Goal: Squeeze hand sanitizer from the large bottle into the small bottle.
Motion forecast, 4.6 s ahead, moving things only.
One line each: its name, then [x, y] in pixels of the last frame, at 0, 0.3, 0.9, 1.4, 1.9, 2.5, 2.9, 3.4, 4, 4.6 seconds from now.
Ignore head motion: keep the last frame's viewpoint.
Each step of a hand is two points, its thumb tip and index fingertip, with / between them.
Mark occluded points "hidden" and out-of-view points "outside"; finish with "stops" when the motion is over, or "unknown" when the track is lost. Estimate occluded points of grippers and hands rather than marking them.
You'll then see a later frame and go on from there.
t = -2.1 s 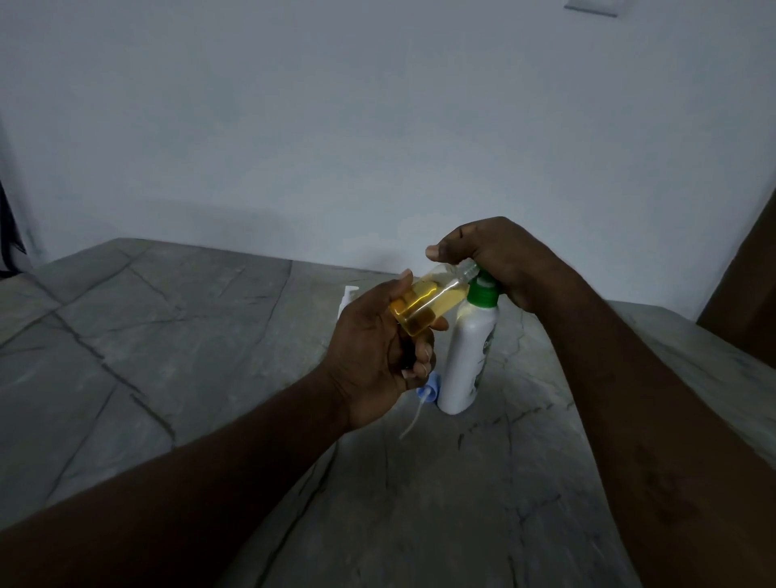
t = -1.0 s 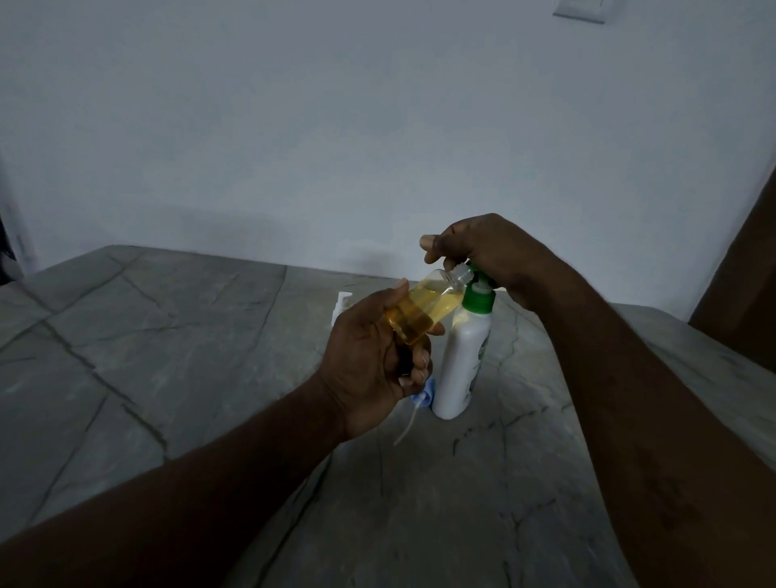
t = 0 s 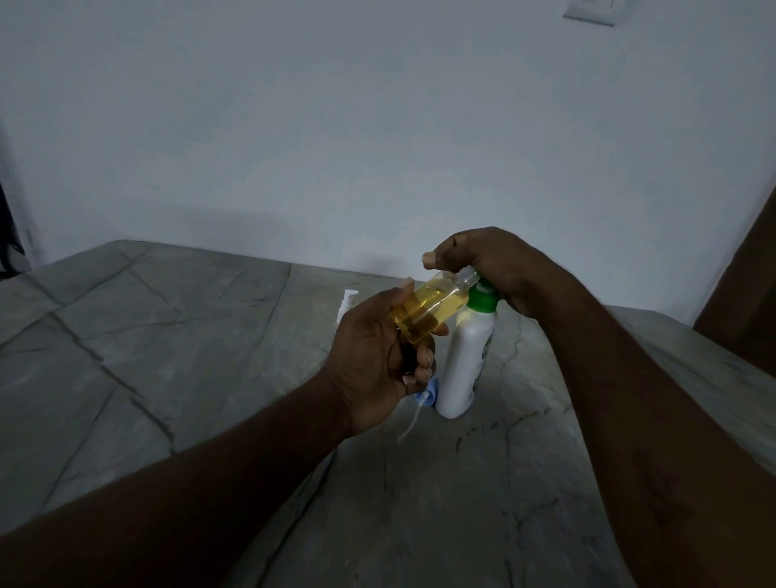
left hand: [415, 289]/[447, 337] [414, 287]/[450, 336] [412, 290]/[448, 336] [414, 292]/[448, 336] [413, 293]/[446, 334] [441, 317]/[444, 312] [443, 323]/[432, 300] [448, 324]/[444, 311] stops
right hand: [422, 260]/[426, 267] [427, 239]/[435, 255] [426, 237]/[432, 257] [420, 254]/[425, 269] [423, 261]/[424, 271] [424, 243]/[428, 263] [425, 243]/[428, 261] [426, 246]/[428, 265] [426, 257]/[427, 272] [429, 253]/[429, 267]

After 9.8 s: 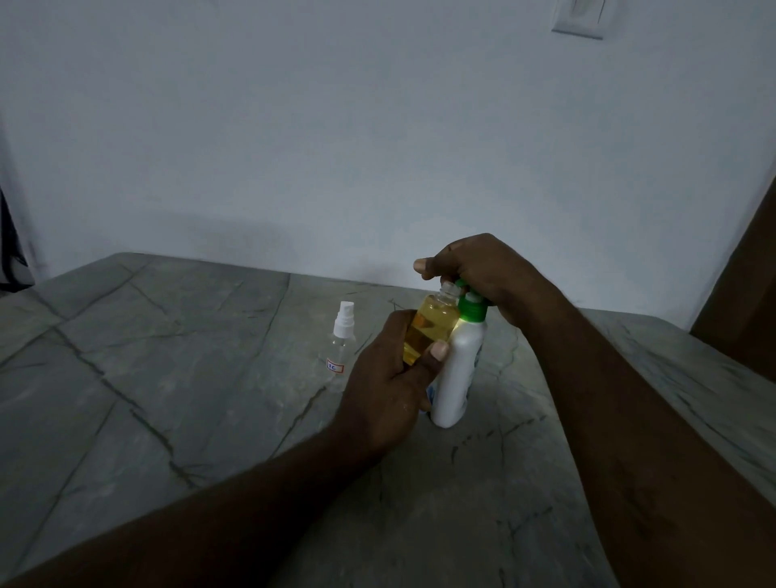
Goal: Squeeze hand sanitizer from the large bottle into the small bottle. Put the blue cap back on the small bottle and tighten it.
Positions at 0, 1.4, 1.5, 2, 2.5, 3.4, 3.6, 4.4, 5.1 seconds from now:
small bottle of yellow liquid: [432, 327] [432, 328] [432, 329] [433, 328] [433, 330] [428, 330] [425, 331] [382, 389] [386, 406]
blue spray cap with tube: [430, 394] [430, 394] [430, 394] [430, 394] [430, 394] [430, 394] [430, 394] [430, 420] [439, 449]
left hand: [441, 336]/[440, 325] [442, 338]/[439, 320] [441, 337]/[440, 321] [444, 339]/[438, 321] [445, 339]/[435, 318] [444, 340]/[431, 320] [441, 341]/[425, 325] [405, 411]/[379, 374] [404, 426]/[392, 393]
right hand: [413, 264]/[424, 276] [421, 262]/[425, 277] [420, 257]/[424, 276] [419, 253]/[426, 274] [428, 230]/[432, 262] [510, 229]/[499, 272] [510, 282]/[516, 315] [421, 429]/[418, 388] [420, 443]/[417, 416]

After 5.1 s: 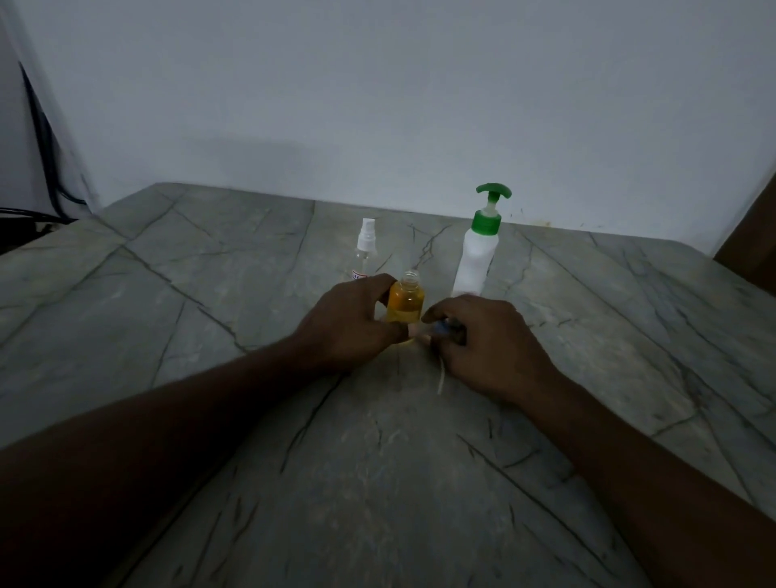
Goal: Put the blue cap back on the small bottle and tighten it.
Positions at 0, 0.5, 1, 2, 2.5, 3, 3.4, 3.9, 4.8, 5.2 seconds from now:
small bottle of yellow liquid: [404, 307] [410, 310] [420, 319] [422, 323] [423, 328] stops
blue spray cap with tube: [444, 330] [480, 248] [483, 235] [428, 280] [431, 282] [431, 286] stops
left hand: [418, 321]/[409, 297] [426, 329]/[413, 294] [435, 339]/[425, 296] [433, 342]/[428, 302] [442, 335]/[432, 277] [453, 347]/[428, 265] [454, 351]/[434, 271] [445, 351]/[427, 307] [439, 354]/[434, 308] [439, 348]/[432, 310]
right hand: [431, 335]/[429, 316] [470, 263]/[490, 223] [472, 256]/[506, 208] [437, 288]/[432, 256] [438, 290]/[436, 260] [433, 295]/[438, 264] [434, 295]/[440, 265] stops

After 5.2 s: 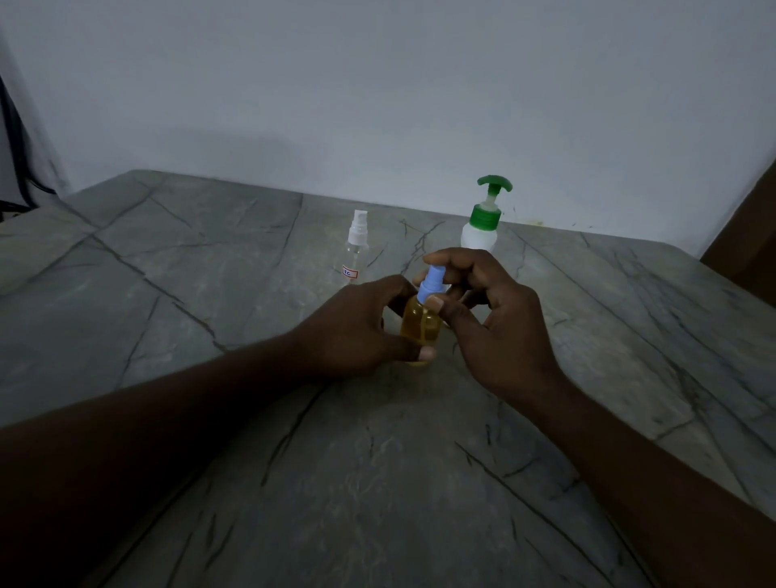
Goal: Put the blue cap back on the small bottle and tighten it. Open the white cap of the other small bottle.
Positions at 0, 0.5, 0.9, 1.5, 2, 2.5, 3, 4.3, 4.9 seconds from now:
small bottle of yellow liquid: [420, 330] [424, 329] [419, 325] [384, 305] [322, 279] [332, 270] [349, 261] [347, 254] [347, 254]
blue spray cap with tube: [432, 284] [436, 284] [432, 279] [399, 266] [329, 241] [339, 232] [354, 223] stops
small clear bottle with label: [353, 264] [353, 264] [353, 264] [353, 264] [349, 265] [372, 289] [405, 303] [407, 297] [400, 291]
white spray cap with tube: [358, 228] [358, 228] [358, 228] [358, 228] [354, 225] [382, 248] [416, 263] [447, 291] [438, 274]
left hand: [434, 348]/[426, 308] [437, 338]/[430, 297] [439, 338]/[416, 303] [402, 318]/[376, 290] [344, 296]/[332, 261] [349, 285]/[330, 259] [367, 269]/[333, 232] [425, 318]/[418, 279] [415, 294]/[417, 269]
right hand: [435, 293]/[434, 260] [439, 289]/[431, 262] [433, 288]/[431, 257] [423, 293]/[410, 279] [347, 282]/[372, 232] [366, 300]/[374, 270] [397, 314]/[405, 282] [416, 283]/[437, 284] [421, 290]/[438, 258]

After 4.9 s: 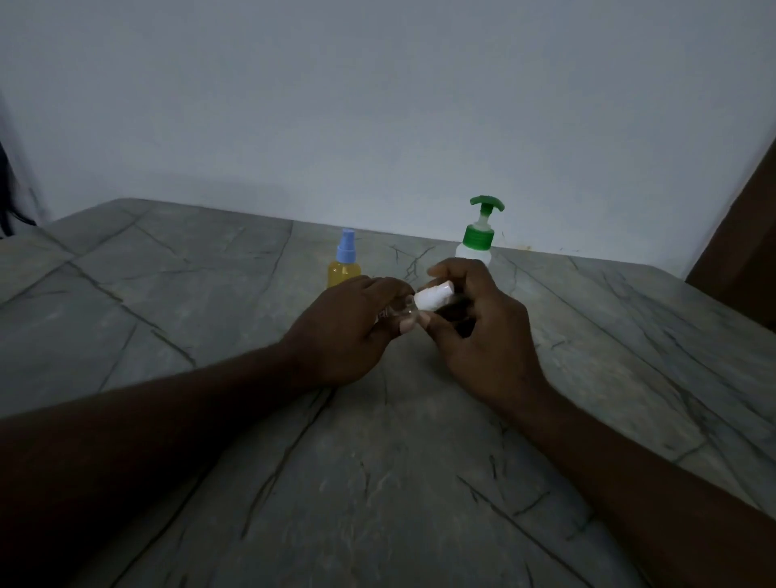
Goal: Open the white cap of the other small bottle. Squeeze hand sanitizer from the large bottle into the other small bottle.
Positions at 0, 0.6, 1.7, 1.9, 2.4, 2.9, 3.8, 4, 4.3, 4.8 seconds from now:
small clear bottle with label: [395, 314] [402, 323] [388, 291] [379, 286] [383, 301] [379, 305] [385, 323] [388, 324] [382, 306] [401, 238]
white spray cap with tube: [434, 296] [448, 309] [485, 277] [502, 273] [454, 301] [450, 292] [417, 318] stops
white Dettol bottle with green pump: [473, 256] [473, 256] [473, 256] [473, 256] [473, 256] [473, 256] [460, 282] stops
left hand: [411, 317]/[412, 292] [418, 328]/[418, 303] [401, 300]/[406, 277] [395, 295]/[388, 279] [408, 314]/[402, 287] [401, 315]/[386, 306] [406, 331]/[395, 309] [410, 336]/[401, 309] [414, 316]/[404, 286] [414, 258]/[399, 227]
right hand: [417, 313]/[434, 279] [428, 299]/[441, 303] [466, 275]/[485, 263] [485, 263]/[503, 263] [438, 302]/[452, 293] [443, 296]/[461, 273] [438, 300]/[485, 251] [431, 304]/[478, 269] [435, 301]/[477, 268] [557, 135]/[531, 184]

